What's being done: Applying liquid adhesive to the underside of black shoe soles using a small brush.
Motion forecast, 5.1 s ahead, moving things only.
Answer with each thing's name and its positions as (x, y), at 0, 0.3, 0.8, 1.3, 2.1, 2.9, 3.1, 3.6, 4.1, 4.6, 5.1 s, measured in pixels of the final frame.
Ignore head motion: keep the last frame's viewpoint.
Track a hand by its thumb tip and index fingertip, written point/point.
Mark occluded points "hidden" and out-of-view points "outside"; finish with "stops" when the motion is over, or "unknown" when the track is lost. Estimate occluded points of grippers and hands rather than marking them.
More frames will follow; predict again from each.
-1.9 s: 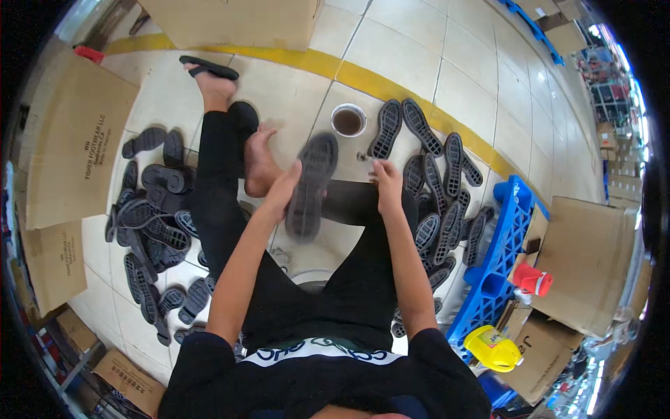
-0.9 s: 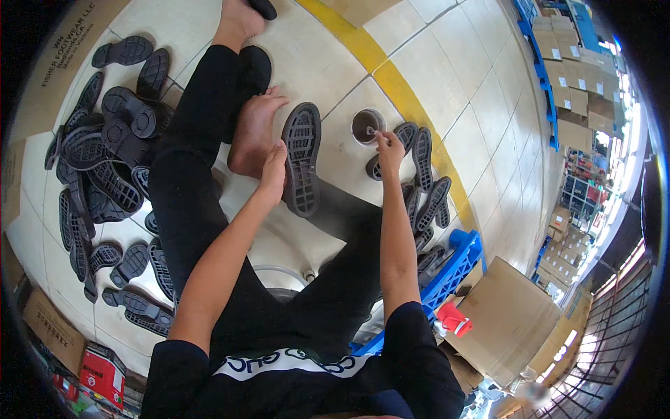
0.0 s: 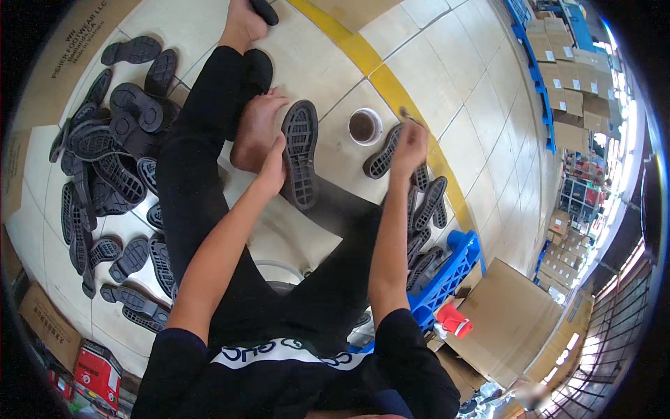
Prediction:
small adhesive brush: (405, 116) (383, 137) (380, 252) (397, 264) (325, 319) (401, 305) (407, 292) (377, 268) (339, 308) (346, 330) (327, 323)
black shoe sole: (300, 154) (309, 161) (331, 270) (341, 289) (331, 273) (336, 302) (339, 312) (334, 299) (325, 272) (330, 288) (319, 268)
left hand: (279, 130)/(300, 135) (283, 132)/(316, 139) (305, 254)/(354, 243) (316, 287)/(360, 265) (291, 250)/(361, 243) (299, 282)/(367, 275) (308, 292)/(373, 289) (306, 276)/(365, 270) (278, 246)/(352, 241) (288, 261)/(365, 259) (268, 241)/(349, 234)
right hand: (409, 124)/(410, 122) (396, 144)/(389, 142) (399, 259)/(385, 262) (413, 271)/(399, 271) (330, 330)/(337, 325) (403, 315)/(408, 313) (406, 306)/(414, 302) (370, 283)/(387, 276) (347, 320)/(351, 316) (355, 339)/(363, 337) (342, 338)/(340, 334)

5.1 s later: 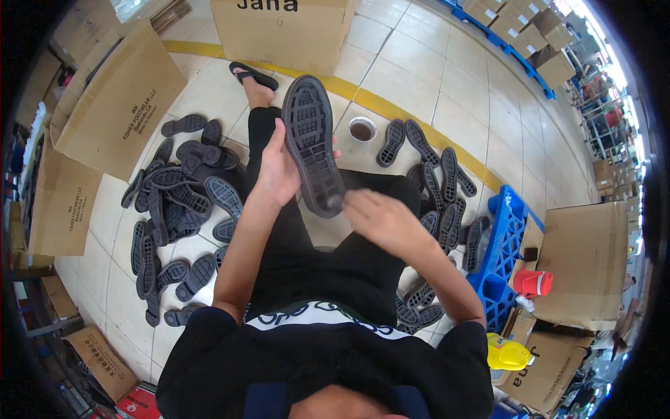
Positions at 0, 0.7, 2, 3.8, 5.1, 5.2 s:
small adhesive brush: (338, 199) (323, 165) (369, 169) (372, 162) (377, 162) (370, 160)
black shoe sole: (313, 146) (314, 149) (290, 192) (457, 202) hidden hidden
left hand: (276, 118)/(321, 120) (279, 117)/(322, 120) (262, 165)/(294, 172) (445, 174)/(454, 186) (257, 297)/(249, 299) (257, 300)/(250, 300)
right hand: (362, 222)/(354, 210) (344, 191)/(337, 178) (375, 172)/(372, 173) (380, 164)/(373, 168) (395, 172)/(389, 172) (395, 172)/(388, 171)

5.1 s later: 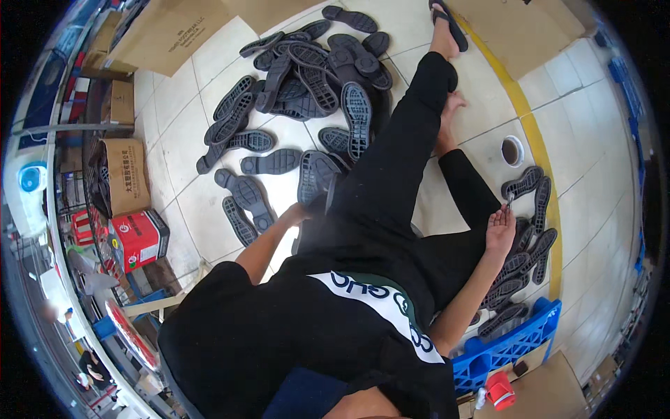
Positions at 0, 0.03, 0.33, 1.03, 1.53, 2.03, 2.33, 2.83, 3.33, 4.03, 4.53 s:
small adhesive brush: (510, 201) (507, 194) (513, 204) (488, 206) (521, 174) (527, 174) (520, 177) (519, 171) (526, 177) (532, 178) (523, 216)
black shoe sole: (319, 204) (312, 199) (281, 174) (470, 150) (467, 153) (472, 154) (466, 153) (465, 154) (467, 153) (478, 153) (489, 172)
left hand: (323, 214)/(313, 209) (320, 216)/(313, 210) (269, 165)/(277, 159) (469, 132)/(472, 135) (469, 133)/(467, 139) (469, 133)/(466, 142) (470, 134)/(466, 142) (469, 134)/(465, 143) (472, 134)/(469, 143) (473, 128)/(481, 137) (489, 144)/(502, 166)
right hand: (515, 223)/(511, 217) (514, 222)/(510, 217) (516, 217)/(512, 211) (495, 211)/(489, 210) (524, 175)/(523, 180) (523, 171)/(523, 174) (526, 177)/(524, 181) (523, 170)/(522, 174) (535, 180)/(533, 184) (538, 178)/(537, 181) (523, 226)/(516, 222)

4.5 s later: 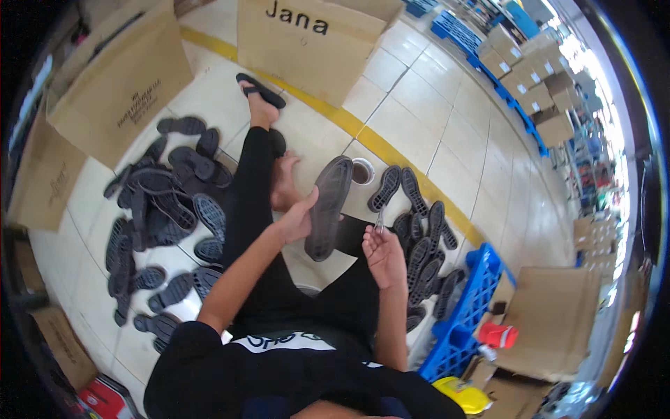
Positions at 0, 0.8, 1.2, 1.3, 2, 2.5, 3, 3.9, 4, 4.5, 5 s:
small adhesive brush: (380, 221) (362, 202) (328, 245) (324, 255) (371, 207) (351, 178) (351, 190) (326, 232) (315, 228) (326, 255) (320, 265)
black shoe sole: (329, 208) (334, 237) (325, 238) (323, 231) (326, 222) (330, 230) (325, 225) (309, 208) (311, 210) (309, 210) (300, 208)
left hand: (315, 187)/(339, 195) (320, 221)/(358, 224) (313, 210)/(345, 219) (306, 199)/(336, 201) (300, 188)/(349, 202) (303, 196)/(355, 215) (299, 193)/(344, 204) (275, 176)/(323, 182) (276, 176)/(325, 181) (279, 178)/(326, 186) (273, 176)/(319, 184)
right hand: (386, 228)/(377, 230) (374, 211)/(362, 218) (342, 247)/(348, 244) (339, 258)/(346, 254) (383, 228)/(387, 217) (367, 205)/(367, 190) (356, 209)/(363, 200) (341, 252)/(342, 243) (336, 246)/(334, 236) (347, 274)/(343, 267) (341, 279)/(337, 275)

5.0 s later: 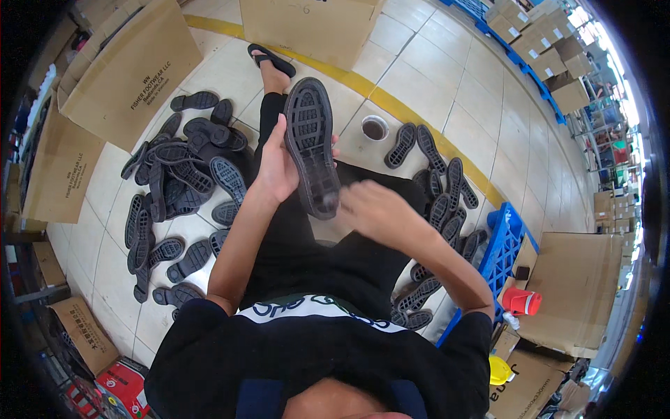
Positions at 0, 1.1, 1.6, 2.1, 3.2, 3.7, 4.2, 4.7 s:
small adhesive brush: (333, 199) (388, 166) (391, 164) (417, 179) (393, 171) (384, 146) (379, 135) (388, 138)
black shoe sole: (313, 149) (447, 225) (442, 225) hidden hidden hidden hidden hidden
black shoe sole: (189, 261) (189, 261) (189, 261) (189, 261) (316, 233) (337, 157) (336, 159) (334, 165)
left hand: (283, 114)/(329, 120) (455, 197)/(455, 212) (367, 185)/(372, 184) (197, 249)/(185, 249) (317, 190)/(349, 204) (321, 140)/(334, 147) (318, 145)/(327, 149) (322, 148)/(331, 153)
right hand: (355, 215)/(351, 209) (397, 170)/(392, 169) (393, 172)/(388, 174) (401, 179)/(400, 170) (397, 179)/(392, 178) (386, 146)/(387, 150) (381, 133)/(383, 135) (397, 135)/(400, 138)

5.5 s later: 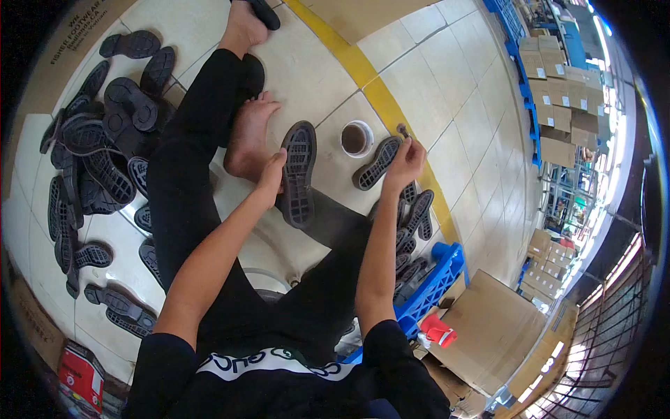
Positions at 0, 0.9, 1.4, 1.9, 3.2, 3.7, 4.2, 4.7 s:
small adhesive brush: (404, 132) (380, 277) (379, 260) (373, 294) (394, 322) (383, 290) (322, 327) (322, 342)
black shoe sole: (298, 175) (343, 282) (342, 306) (346, 328) hidden (331, 367) (319, 360) (324, 354)
left hand: (288, 149)/(298, 154) (330, 252)/(352, 256) (318, 279)/(343, 266) (331, 299)/(351, 283) unknown
right hand: (407, 142)/(405, 145) (393, 287)/(386, 285) (390, 269)/(381, 269) (389, 301)/(383, 296) (394, 328)/(404, 333) (373, 299)/(389, 303) (330, 334)/(337, 336) (331, 351)/(337, 346)

